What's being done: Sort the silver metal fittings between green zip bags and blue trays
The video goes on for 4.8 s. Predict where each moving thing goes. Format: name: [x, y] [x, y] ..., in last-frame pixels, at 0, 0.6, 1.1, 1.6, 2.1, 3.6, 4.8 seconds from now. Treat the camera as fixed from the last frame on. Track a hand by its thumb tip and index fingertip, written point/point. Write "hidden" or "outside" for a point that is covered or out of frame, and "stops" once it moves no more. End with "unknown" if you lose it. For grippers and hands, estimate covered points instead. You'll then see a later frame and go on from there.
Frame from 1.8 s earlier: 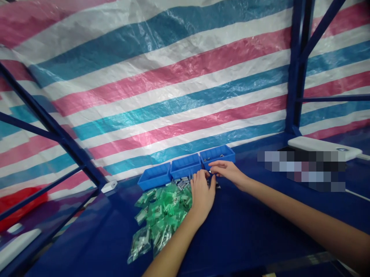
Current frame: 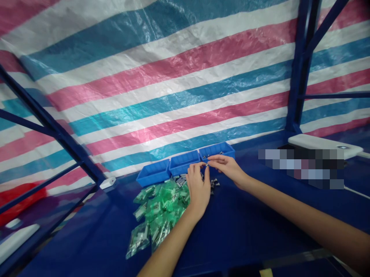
small silver metal fitting: [208, 163] [220, 152] [219, 156] hidden hidden hidden hidden
small silver metal fitting: hidden hidden hidden hidden [212, 171] [206, 162] [213, 157]
left hand: [206, 168]/[207, 166] [221, 181]/[217, 171] [219, 184]/[221, 183] [222, 187]/[222, 186] [213, 179]/[215, 173] [205, 165]/[206, 161] [217, 183]/[219, 182]
right hand: [209, 163]/[207, 160] [219, 151]/[218, 151] [219, 156]/[219, 156] [216, 156]/[213, 148] [212, 163]/[208, 162] [208, 163]/[205, 166] [215, 157]/[211, 157]

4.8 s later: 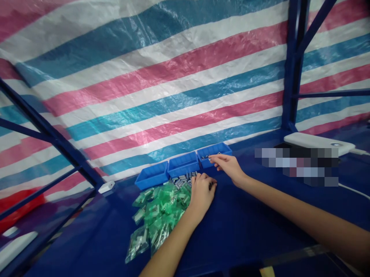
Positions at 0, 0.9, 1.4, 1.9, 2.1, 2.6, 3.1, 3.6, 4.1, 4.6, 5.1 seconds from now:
small silver metal fitting: hidden hidden [203, 166] [202, 166] [204, 165] [209, 159] [212, 158] [213, 159] hidden hidden hidden
left hand: [215, 184]/[217, 183] [218, 182]/[217, 182] [202, 167]/[204, 168] [201, 167]/[203, 167] [203, 167]/[203, 167] [214, 179]/[210, 172] [215, 185]/[214, 184] [211, 184]/[216, 183] [212, 184]/[216, 183] [202, 169]/[206, 166] [201, 168]/[205, 163]
right hand: [212, 158]/[209, 158] [215, 161]/[213, 160] [209, 159]/[204, 164] [203, 167]/[202, 172] [204, 165]/[204, 171] [210, 160]/[209, 163] [212, 158]/[212, 162] [213, 159]/[211, 160] [212, 157]/[211, 154] [204, 167]/[202, 172] [203, 168]/[199, 173]

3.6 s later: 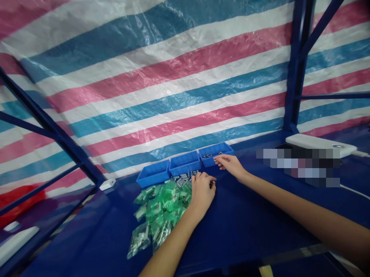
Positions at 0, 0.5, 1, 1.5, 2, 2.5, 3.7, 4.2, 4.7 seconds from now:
small silver metal fitting: hidden hidden [205, 165] [205, 164] [208, 163] [213, 158] hidden hidden hidden
left hand: [213, 183]/[218, 182] [214, 183]/[217, 182] [204, 168]/[208, 164] [203, 167]/[207, 162] [208, 170]/[205, 162] [213, 182]/[215, 181] [211, 180]/[214, 179] [208, 171]/[211, 170] [209, 169]/[211, 168]
right hand: [215, 159]/[213, 159] [215, 156]/[213, 153] [206, 166]/[204, 171] [205, 167]/[201, 172] [209, 162]/[207, 163] [214, 160]/[212, 159] [211, 174]/[209, 178] [208, 164]/[208, 178] [207, 163]/[208, 175]

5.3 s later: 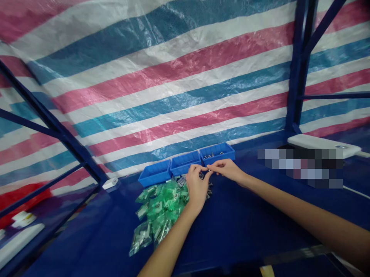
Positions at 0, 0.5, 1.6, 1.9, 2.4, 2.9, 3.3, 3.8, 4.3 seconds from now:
small silver metal fitting: [208, 167] [215, 160] hidden hidden hidden hidden hidden hidden hidden
left hand: [210, 171]/[208, 171] [214, 183]/[214, 181] [211, 174]/[211, 173] [209, 173]/[208, 171] [208, 171]/[208, 171] [209, 171]/[207, 169] [211, 171]/[210, 170] [209, 170]/[209, 169] [205, 167]/[206, 165]
right hand: [208, 167]/[209, 171] [214, 159]/[215, 163] [208, 167]/[206, 168] [207, 167]/[204, 168] [206, 167]/[204, 168] [208, 166]/[206, 165] [208, 164]/[208, 162] [209, 164]/[209, 164] [207, 164]/[205, 169]

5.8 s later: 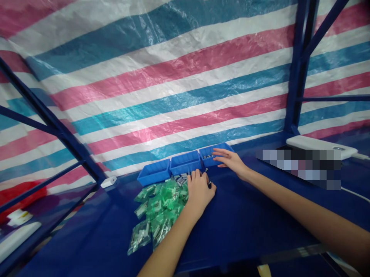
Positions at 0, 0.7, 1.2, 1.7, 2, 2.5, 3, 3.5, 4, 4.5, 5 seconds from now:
small silver metal fitting: hidden hidden [205, 165] [210, 163] [214, 156] hidden hidden hidden hidden hidden hidden
left hand: [211, 184]/[208, 183] [209, 176]/[208, 177] [205, 167]/[206, 167] [211, 173]/[211, 171] [213, 182]/[216, 180] [214, 184]/[217, 183] [211, 177]/[215, 177] [202, 168]/[205, 165] [203, 166]/[204, 167] stops
right hand: [215, 159]/[213, 151] [208, 173]/[206, 176] [206, 168]/[200, 165] [210, 162]/[209, 164] [213, 156]/[213, 154] [209, 167]/[208, 164] [206, 169]/[203, 169] [204, 169]/[201, 170] [207, 167]/[204, 167] [202, 169]/[199, 174] [205, 166]/[204, 170]

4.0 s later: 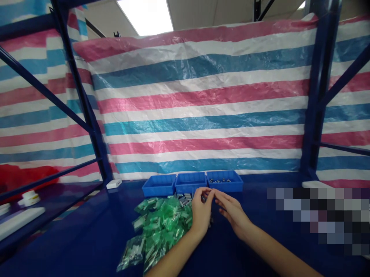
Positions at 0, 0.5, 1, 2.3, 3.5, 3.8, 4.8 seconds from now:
left hand: [212, 190]/[212, 191] [209, 188]/[211, 193] [212, 188]/[213, 191] [216, 190]/[215, 192] [206, 197]/[210, 193] [206, 201]/[208, 198] [200, 186]/[203, 184]
right hand: [215, 192]/[212, 191] [210, 193]/[206, 197] [214, 191]/[211, 195] [217, 187]/[216, 194] [213, 208]/[209, 192] [213, 224]/[208, 202] [209, 226]/[208, 217]

